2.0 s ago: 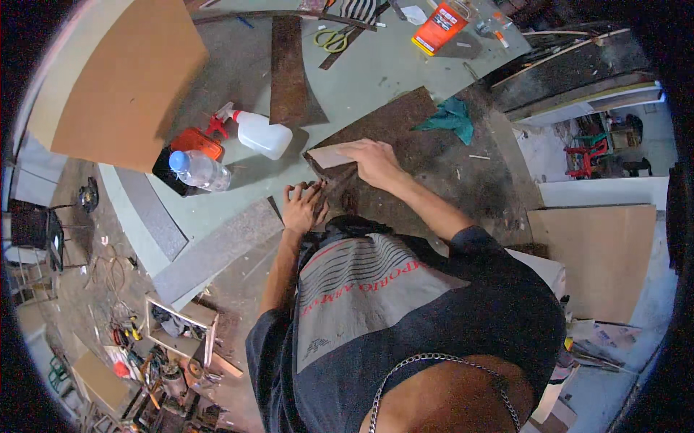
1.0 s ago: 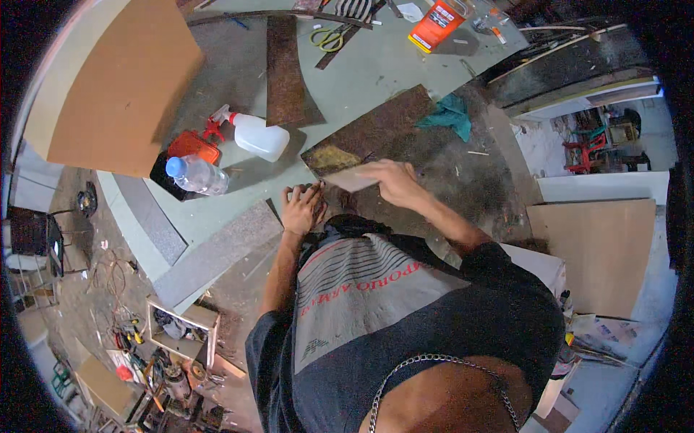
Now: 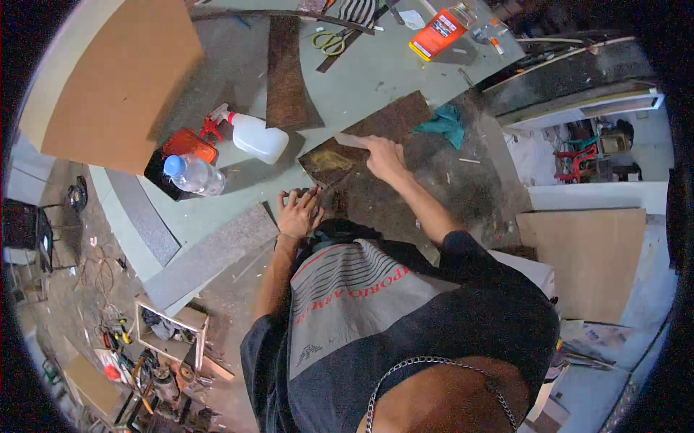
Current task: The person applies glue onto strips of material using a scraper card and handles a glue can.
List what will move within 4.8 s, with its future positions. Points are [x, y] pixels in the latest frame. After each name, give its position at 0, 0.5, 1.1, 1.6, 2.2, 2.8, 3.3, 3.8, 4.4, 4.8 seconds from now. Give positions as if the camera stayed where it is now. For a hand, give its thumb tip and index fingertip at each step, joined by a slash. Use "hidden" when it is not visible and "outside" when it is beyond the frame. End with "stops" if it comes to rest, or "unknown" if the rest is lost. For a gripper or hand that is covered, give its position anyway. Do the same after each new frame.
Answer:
white glue scraper card: [352, 141] [323, 167] [324, 167] [324, 169] [348, 192] [410, 170] [435, 144] [456, 143] [456, 157] [453, 151]
dark brown laminate strip: [369, 132] [369, 132] [369, 132] [365, 132] [365, 138] [364, 137] [383, 128] [383, 126] [368, 107] [371, 66]
left hand: [320, 207]/[318, 191] [322, 205]/[317, 193] [300, 175]/[296, 169] [295, 162]/[293, 157] [297, 164]/[291, 158] [290, 169]/[284, 161] [348, 167]/[337, 121] [351, 164]/[332, 121] [343, 169]/[309, 132] [364, 101]/[335, 66]
right hand: [375, 156]/[359, 139] [347, 167]/[329, 162] [349, 163]/[329, 160] [353, 167]/[333, 164] [371, 189]/[354, 190] [415, 178]/[417, 169] [433, 151]/[436, 133] [453, 151]/[456, 138] [454, 164]/[457, 153] [448, 163]/[454, 147]

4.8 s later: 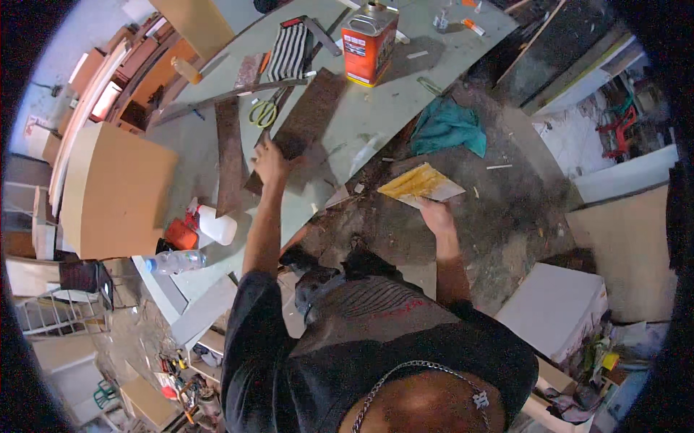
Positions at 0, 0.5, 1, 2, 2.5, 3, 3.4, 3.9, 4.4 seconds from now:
white glue scraper card: [421, 186] [381, 180] [353, 218] [282, 227] [250, 259] [245, 278] [250, 278] [242, 276] [260, 296]
dark brown laminate strip: [300, 124] [286, 131] [285, 141] stops
grey-brown laminate strip: [202, 312] [202, 312] [202, 312] [220, 296] [215, 298] [215, 303] stops
left hand: [305, 162]/[268, 138] [289, 168]/[268, 145] [254, 258]/[237, 237] [243, 300]/[213, 276] [236, 303]/[214, 281] [238, 304]/[215, 281] [237, 304]/[217, 280] [237, 307]/[216, 282] [233, 310]/[217, 282]
right hand: [416, 202]/[422, 181] [383, 194]/[384, 170] [349, 237]/[358, 206] [286, 241]/[283, 215] [258, 271]/[257, 265] [260, 282]/[244, 278] [260, 287]/[251, 282] [255, 282]/[243, 277] [274, 304]/[259, 298]

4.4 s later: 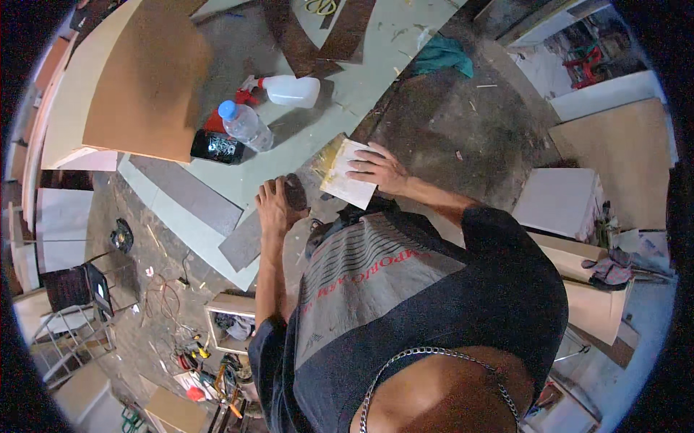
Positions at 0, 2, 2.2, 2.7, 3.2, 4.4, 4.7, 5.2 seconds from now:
white glue scraper card: [349, 173] [335, 166] [327, 171] [328, 172] [388, 170] [322, 172] [317, 161] [316, 175]
grey-brown laminate strip: [287, 200] [271, 210] [268, 210] [265, 213] [265, 210] [277, 206] stops
left hand: [305, 213]/[283, 178] [300, 211]/[275, 183] [302, 211]/[275, 182] [302, 211]/[275, 182] [302, 207]/[276, 179] [302, 212]/[264, 185] [298, 217]/[263, 193] [296, 217]/[265, 193]
right hand: [367, 179]/[350, 174] [346, 152]/[331, 168] [338, 160]/[326, 172] [338, 159]/[332, 170] [405, 155]/[394, 162] [342, 172]/[325, 168] [334, 161]/[319, 157] [330, 180]/[317, 173]

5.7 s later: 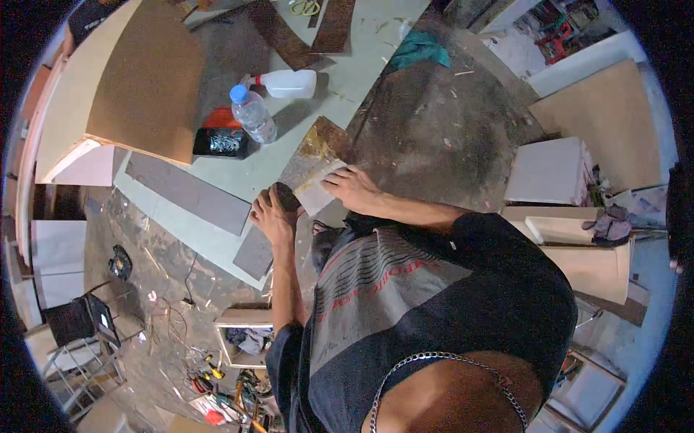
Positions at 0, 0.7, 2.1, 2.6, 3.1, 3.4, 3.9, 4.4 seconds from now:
white glue scraper card: [320, 187] [329, 128] [321, 158] [309, 162] [319, 199] [315, 160] [308, 150] [356, 189]
left hand: [303, 210]/[272, 186] [310, 205]/[274, 186] [303, 219]/[258, 199] [295, 229]/[260, 211] stops
right hand: [341, 195]/[325, 183] [353, 138]/[340, 127] [345, 156]/[324, 154] [330, 160]/[311, 158] [338, 202]/[322, 196] [344, 163]/[320, 156] [332, 146]/[313, 142] [365, 169]/[350, 175]

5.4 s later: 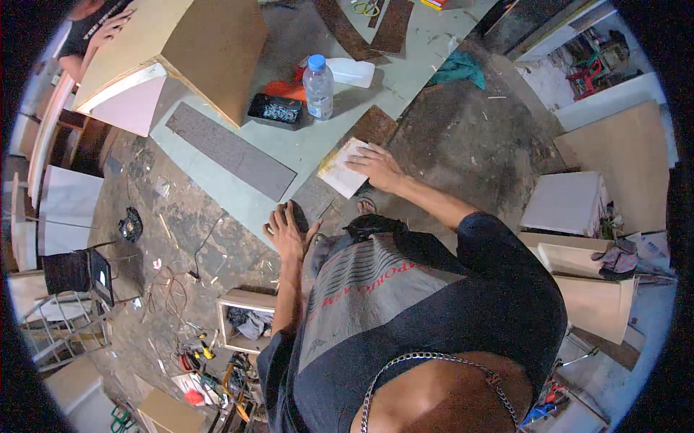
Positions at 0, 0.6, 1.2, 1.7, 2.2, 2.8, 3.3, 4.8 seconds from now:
white glue scraper card: [345, 168] [354, 150] [345, 167] [377, 200] [330, 179] [332, 187] [342, 213] [346, 207]
left hand: [320, 223]/[288, 203] [318, 219]/[290, 201] [319, 220]/[293, 200] [315, 217]/[287, 196] [308, 236]/[280, 212] [307, 234]/[283, 213] [307, 232]/[283, 211] [311, 236]/[285, 214]
right hand: [367, 171]/[348, 164] [378, 159]/[355, 149] [370, 159]/[352, 157] [406, 198]/[385, 198] [352, 179]/[333, 177] [353, 190]/[334, 185] [360, 218]/[346, 209] [384, 213]/[358, 202]

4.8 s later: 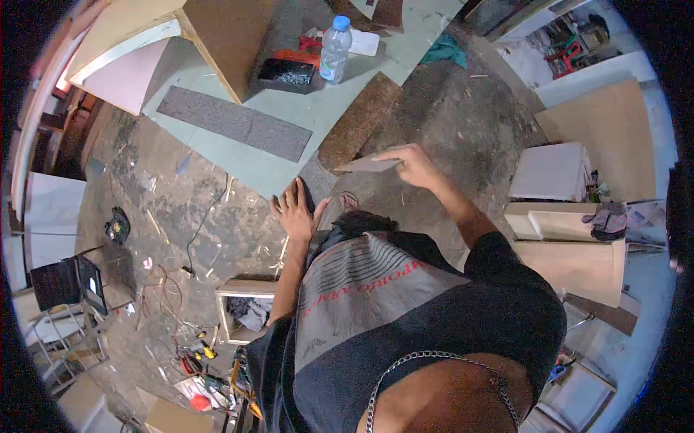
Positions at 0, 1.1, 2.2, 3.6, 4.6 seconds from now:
white glue scraper card: [365, 165] [334, 173] [351, 188] [358, 166] [327, 165]
grey-brown laminate strip: [344, 142] [346, 143] [346, 138] [349, 135] [352, 129]
left hand: [326, 200]/[299, 179] [318, 210]/[290, 188] [322, 205]/[293, 184] [331, 194]/[304, 172] [330, 211]/[322, 193]
right hand: [402, 169]/[378, 159] [352, 176]/[336, 171] [372, 194]/[355, 183] [380, 159]/[367, 159] [347, 166]/[330, 160]

